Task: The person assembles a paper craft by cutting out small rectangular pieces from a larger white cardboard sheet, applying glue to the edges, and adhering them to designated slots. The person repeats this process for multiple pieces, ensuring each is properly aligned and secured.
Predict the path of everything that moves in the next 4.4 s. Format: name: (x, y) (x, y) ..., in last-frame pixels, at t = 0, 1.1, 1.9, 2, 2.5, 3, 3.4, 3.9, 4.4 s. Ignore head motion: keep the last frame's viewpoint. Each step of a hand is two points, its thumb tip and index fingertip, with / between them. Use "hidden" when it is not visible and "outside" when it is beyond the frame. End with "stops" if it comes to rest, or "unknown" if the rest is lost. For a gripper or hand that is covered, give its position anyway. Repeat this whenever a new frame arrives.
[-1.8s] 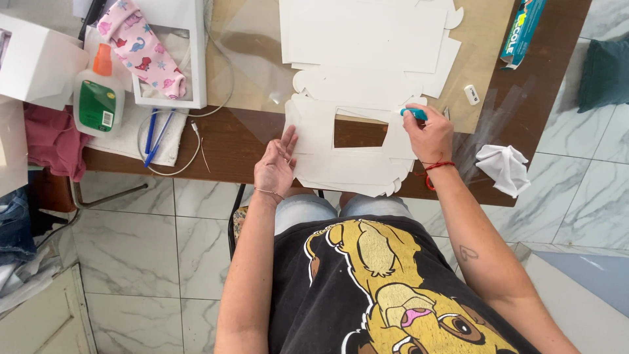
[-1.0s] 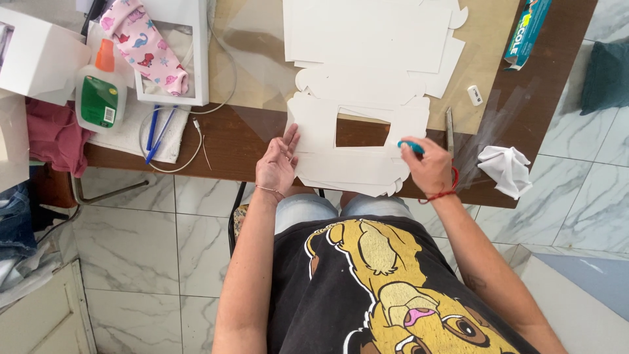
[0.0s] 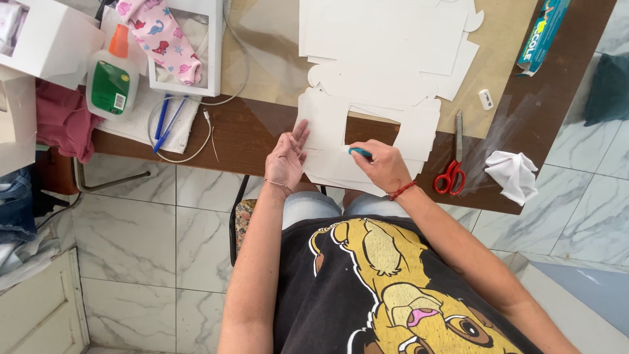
small teal glue tube: (361, 152) (359, 143) (354, 138) (358, 121) (379, 99) (420, 105) (475, 114) (478, 123) (478, 123)
clear plastic sheet: (301, 114) (302, 114) (297, 112) (298, 111) (298, 113) (300, 112) (316, 114) (370, 128) (370, 125)
left hand: (286, 133)/(292, 144) (285, 133)/(292, 144) (286, 132)/(292, 142) (286, 133)/(292, 142) (285, 133)/(292, 142) (286, 133)/(292, 143) (302, 134)/(305, 142) (345, 131)/(347, 135) (345, 132)/(342, 127)
right hand: (354, 152)/(351, 148) (351, 145)/(348, 140) (344, 140)/(342, 135) (348, 124)/(345, 119) (370, 99)/(369, 98) (412, 105)/(410, 101) (469, 113)/(477, 106) (415, 124)/(417, 121) (401, 127)/(412, 127)

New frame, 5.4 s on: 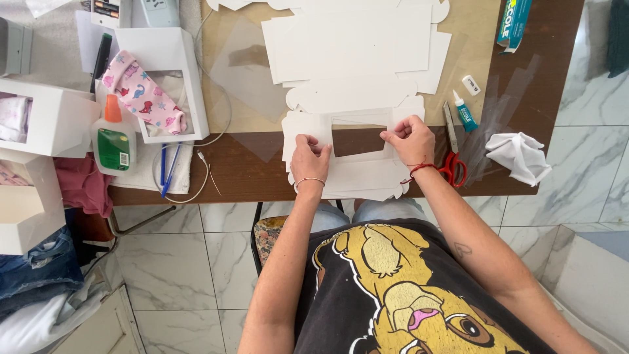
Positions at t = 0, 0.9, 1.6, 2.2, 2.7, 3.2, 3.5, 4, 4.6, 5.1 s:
white cloth: (519, 156) (519, 156) (519, 156) (515, 151) (321, 109) (329, 112) (394, 115) (392, 140) (395, 156) (329, 120)
left hand: (329, 149)/(316, 145) (330, 147)/(317, 146) (332, 137)/(339, 125) (322, 145)/(337, 123) (329, 142)/(337, 130) (332, 141)/(336, 126) (340, 148)/(336, 121) (340, 151)/(337, 123) (333, 154)/(338, 124) (312, 135)/(325, 112)
right hand: (382, 135)/(397, 132) (381, 135)/(391, 134) (350, 128)/(337, 116) (521, 162)/(532, 163) (324, 120)/(322, 115) (331, 119)/(327, 117) (393, 121)/(392, 118) (392, 151)/(394, 147) (396, 161)/(393, 159) (329, 128)/(329, 128)

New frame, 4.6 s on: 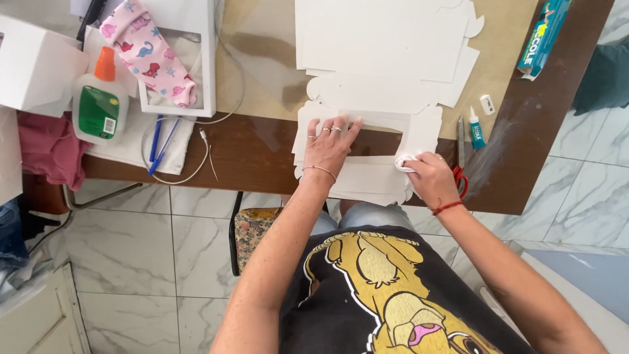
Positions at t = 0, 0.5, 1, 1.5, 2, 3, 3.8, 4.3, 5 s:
white cardboard box blank with window: (374, 88) (374, 88) (374, 88) (374, 88) (378, 85) (385, 83) (378, 84) (444, 75) outside
clear plastic sheet: (374, 138) (374, 138) (374, 138) (374, 138) (377, 142) (383, 144) (382, 145) (432, 148) outside
white cloth: (406, 163) (348, 116) (347, 108) (524, 160) (523, 166) stops
left hand: (345, 153)/(359, 123) (328, 130)/(347, 108) (314, 138)/(333, 94) (327, 156)/(294, 130) (312, 145)/(304, 135) (324, 141)/(320, 139) (348, 153)/(341, 150) (405, 154)/(394, 159) outside
right hand: (407, 168)/(405, 166) (347, 125)/(347, 125) (348, 115)/(347, 115) (516, 168)/(529, 153) (464, 162)/(472, 149) (436, 152)/(444, 148) (428, 143)/(419, 145) (438, 131)/(421, 130) (580, 61)/(576, 51)

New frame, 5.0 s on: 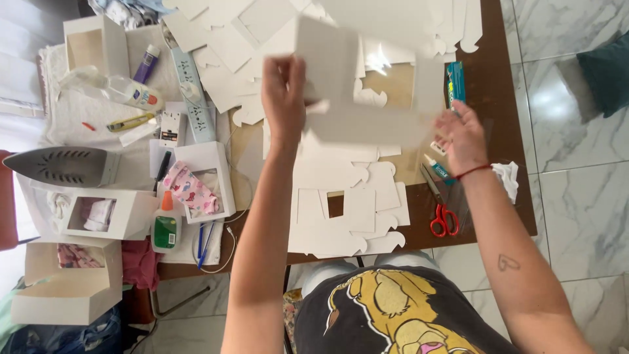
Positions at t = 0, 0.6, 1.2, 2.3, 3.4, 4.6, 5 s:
white cardboard box blank with window: (371, 39) (337, 70) hidden hidden hidden hidden hidden
white cardboard box blank with window: (324, 165) (324, 165) (330, 179) (351, 176) (338, 172) stops
clear plastic sheet: (267, 210) (267, 210) (267, 210) (267, 210) (344, 209) (351, 206) (353, 206)
left hand: (298, 59)/(298, 68) (284, 187)/(273, 174) (275, 230)/(272, 224) (275, 221)/(262, 217) (329, 218)/(325, 216) (337, 221)/(325, 216) (337, 220)/(326, 217)
right hand: (445, 111)/(452, 102) (380, 198)/(382, 188) (375, 219)/(376, 219) (405, 199)/(411, 185) (374, 216)/(373, 204) (384, 217)/(387, 210) (385, 217)/(386, 210)

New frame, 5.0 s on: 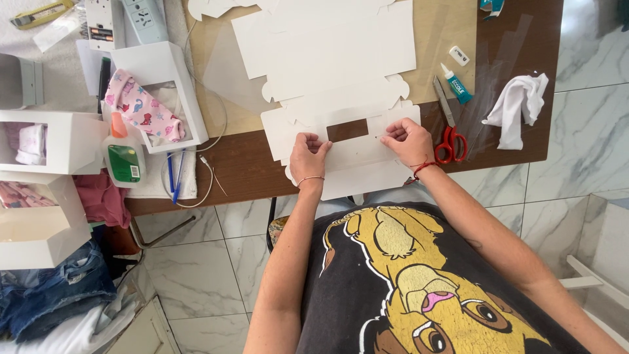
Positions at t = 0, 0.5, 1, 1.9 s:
clear plastic sheet: (349, 128) (349, 126) (360, 120) (383, 88)
red-handled scissors: (449, 127) (449, 127) (449, 127) (478, 144)
left hand: (330, 145)/(317, 141) (331, 145)/(317, 140) (340, 148)/(335, 130) (405, 100)/(395, 98)
right hand: (385, 141)/(388, 132) (383, 140)/(389, 131) (396, 135)/(400, 132) (463, 161)/(465, 155)

